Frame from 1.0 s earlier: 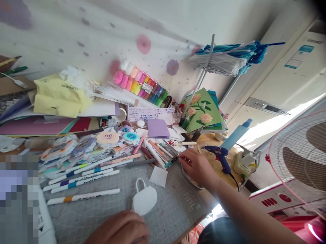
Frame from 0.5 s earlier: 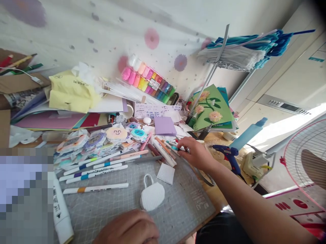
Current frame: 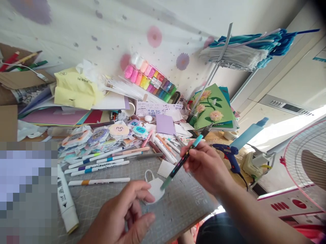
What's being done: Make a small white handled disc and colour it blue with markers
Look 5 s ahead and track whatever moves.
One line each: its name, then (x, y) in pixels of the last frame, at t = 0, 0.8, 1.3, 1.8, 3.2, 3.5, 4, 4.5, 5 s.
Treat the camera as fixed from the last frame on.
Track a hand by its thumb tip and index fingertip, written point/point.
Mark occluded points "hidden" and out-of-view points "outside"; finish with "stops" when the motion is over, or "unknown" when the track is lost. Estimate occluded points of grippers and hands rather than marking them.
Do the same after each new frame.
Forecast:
black brush marker with green end: (181, 163) (162, 191) (208, 193) (208, 174) (185, 180) (184, 182) (186, 180) stops
turquoise marker cap: (198, 140) (181, 167) (163, 196) (150, 221) (137, 192) stops
left hand: (150, 221)/(151, 195) (152, 211)/(142, 236) (158, 236)/(154, 203) (153, 231)/(143, 241) (145, 214)/(152, 216) (144, 212)/(153, 216) (145, 206)/(153, 214) (149, 220)/(151, 220) (151, 221)/(153, 218)
right hand: (187, 152)/(187, 151) (179, 177)/(178, 165) (177, 203)/(176, 206) (197, 174)/(190, 193) (158, 184)/(169, 189) (157, 184)/(167, 189) (159, 185)/(168, 190) (157, 184)/(168, 188) (159, 183)/(168, 186)

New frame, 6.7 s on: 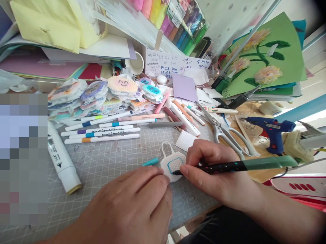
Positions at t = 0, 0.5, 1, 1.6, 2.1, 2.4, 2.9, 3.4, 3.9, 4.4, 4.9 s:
black brush marker with green end: (233, 166) (247, 152) (229, 163) (220, 167) (227, 166) (228, 165) (228, 164) (229, 162) (228, 165) stops
left hand: (174, 209)/(168, 199) (166, 200)/(165, 204) (168, 204)/(166, 202) (166, 201)/(161, 201) (167, 203)/(167, 204) (166, 203)/(166, 205) (167, 204)/(167, 205) (165, 200)/(167, 203) stops
right hand: (182, 166)/(199, 176) (196, 151)/(213, 161) (180, 161)/(195, 169) (181, 166)/(195, 176) (182, 164)/(194, 169) (183, 165)/(195, 171) (183, 160)/(195, 167) (184, 157)/(195, 165) (185, 160)/(197, 167) (184, 165)/(197, 172) (184, 165)/(198, 172)

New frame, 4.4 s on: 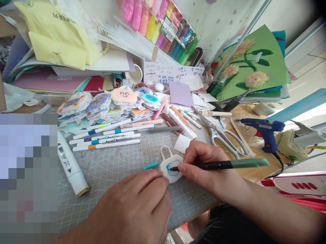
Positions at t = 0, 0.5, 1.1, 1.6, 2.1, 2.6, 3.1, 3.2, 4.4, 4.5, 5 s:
black brush marker with green end: (219, 165) (219, 164) (218, 164) (216, 161) (216, 160) (218, 159) (226, 159) (229, 161) (222, 166) stops
left hand: (165, 198)/(167, 204) (165, 200)/(166, 204) (167, 204)/(165, 209) (167, 201)/(165, 208) (169, 202)/(164, 209) (169, 200)/(165, 209) (167, 198)/(163, 207) (167, 200)/(165, 207) (169, 200)/(174, 185) (169, 200)/(173, 185) (171, 199)/(177, 184)
right hand: (181, 166)/(193, 172) (181, 167)/(194, 172) (180, 168)/(194, 173) (180, 165)/(194, 169) (182, 162)/(195, 167) (184, 161)/(196, 166) (190, 164)/(199, 164) (191, 166)/(198, 165) (186, 170)/(195, 174) (184, 168)/(193, 172) (184, 164)/(192, 169)

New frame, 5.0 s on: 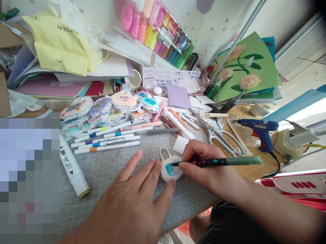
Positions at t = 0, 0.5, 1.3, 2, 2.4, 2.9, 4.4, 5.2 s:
black brush marker with green end: (216, 162) (215, 163) (215, 159) (221, 155) (218, 156) (219, 158) (215, 157) (215, 163)
right hand: (182, 164)/(190, 168) (182, 164)/(190, 169) (183, 162)/(190, 165) (189, 158)/(197, 163) (189, 160)/(197, 165) (189, 164)/(198, 168) (185, 164)/(193, 168) (184, 171)/(193, 174)

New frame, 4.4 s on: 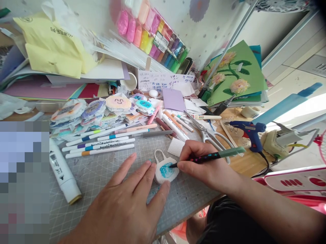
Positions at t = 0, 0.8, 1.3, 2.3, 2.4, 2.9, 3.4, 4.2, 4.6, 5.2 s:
right hand: (179, 166)/(186, 169) (178, 173)/(186, 175) (179, 171)/(185, 174) (181, 169)/(189, 172) (180, 169)/(188, 172) (179, 169)/(188, 172) (177, 167)/(186, 170) (175, 167)/(184, 169) (177, 168)/(184, 170) (181, 168)/(188, 171)

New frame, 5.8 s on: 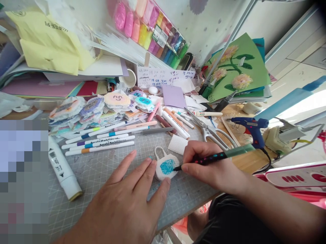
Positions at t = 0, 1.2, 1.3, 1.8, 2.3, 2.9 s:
black brush marker with green end: (213, 158) (215, 158) (215, 157) (214, 152) (208, 160) (205, 159)
right hand: (184, 164)/(191, 167) (184, 165)/(194, 171) (184, 165)/(193, 171) (185, 160)/(194, 165) (176, 168)/(185, 172) (173, 167)/(181, 171)

